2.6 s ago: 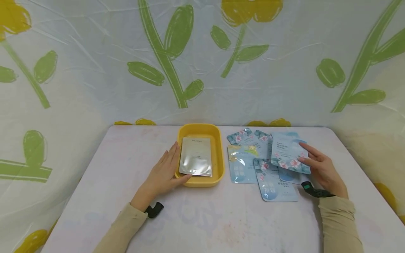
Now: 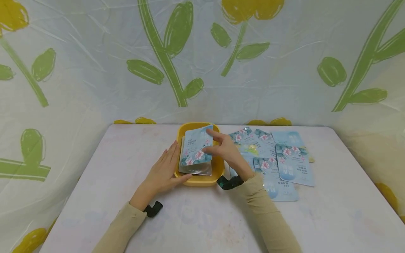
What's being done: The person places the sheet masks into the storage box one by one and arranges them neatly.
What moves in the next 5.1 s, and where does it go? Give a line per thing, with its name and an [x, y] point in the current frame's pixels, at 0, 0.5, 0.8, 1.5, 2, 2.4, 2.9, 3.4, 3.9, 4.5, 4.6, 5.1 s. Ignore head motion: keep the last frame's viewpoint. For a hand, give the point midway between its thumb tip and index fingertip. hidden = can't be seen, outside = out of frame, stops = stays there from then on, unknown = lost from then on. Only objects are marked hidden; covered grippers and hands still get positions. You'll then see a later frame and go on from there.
blue sheet mask packet with lotus print along the bottom: [197, 148] [194, 153] [194, 152] [194, 154] [193, 153] [193, 154] [193, 155] [193, 156] [200, 153] stops
right hand: [211, 139] [205, 147] [208, 146] [198, 157] [186, 162] [188, 164] [191, 161] [192, 158] [216, 134] [258, 143] [259, 146] [257, 152]

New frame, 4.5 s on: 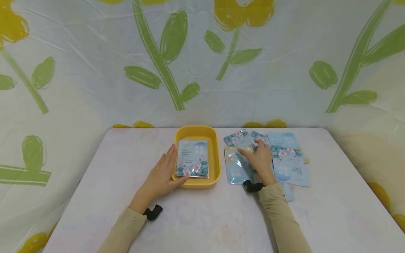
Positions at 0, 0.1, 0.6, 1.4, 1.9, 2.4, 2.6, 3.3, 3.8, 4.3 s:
light blue sheet mask packet with yellow flowers: [239, 165] [239, 165] [239, 165] [237, 157] [237, 150] [242, 145] [238, 140] [209, 135] [197, 146] [192, 152]
right hand: [254, 145] [254, 148] [253, 154] [251, 148] [256, 144] [260, 139] [256, 135] [228, 130] [215, 139] [208, 145]

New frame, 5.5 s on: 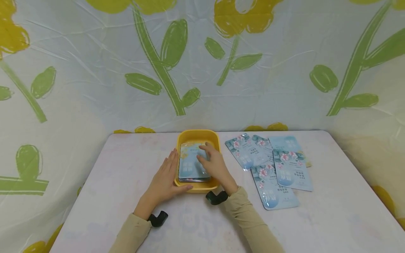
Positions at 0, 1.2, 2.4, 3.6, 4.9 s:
blue sheet mask packet with lotus print along the top: [244, 151] [244, 151] [246, 152] [243, 143] [200, 148]
right hand: [205, 151] [263, 138] [259, 148] [258, 140] [218, 148]

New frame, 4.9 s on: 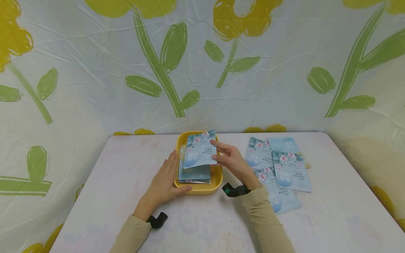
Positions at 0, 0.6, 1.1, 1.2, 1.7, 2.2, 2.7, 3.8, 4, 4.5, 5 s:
blue sheet mask packet with lotus print along the top: [200, 149] [192, 157] [193, 159] stops
right hand: [218, 149] [206, 156] [207, 154] [208, 153] [209, 151] [224, 142] [261, 136] [299, 165] [299, 164] [304, 163] [310, 157]

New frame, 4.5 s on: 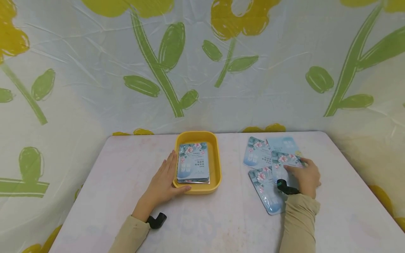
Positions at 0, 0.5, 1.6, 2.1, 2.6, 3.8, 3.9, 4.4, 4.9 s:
blue sheet mask packet with lotus print along the top: [289, 170] [288, 167] [266, 161] [261, 152] [245, 147] [194, 156] stops
right hand: [303, 163] [310, 156] [281, 154] [276, 148] [262, 145] [212, 150] [211, 151] [209, 156] [206, 156]

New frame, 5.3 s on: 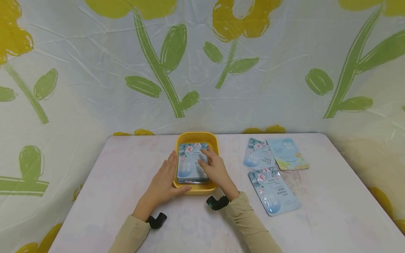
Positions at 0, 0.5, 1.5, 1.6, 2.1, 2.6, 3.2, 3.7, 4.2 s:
blue sheet mask packet with lotus print along the top: [273, 191] [273, 191] [273, 191] [273, 191] [274, 191] [272, 191] [266, 189] [255, 184] [251, 179]
right hand: [206, 155] [211, 150] [273, 155] [274, 160] [275, 179] [274, 179] [274, 182] [268, 179] [267, 174]

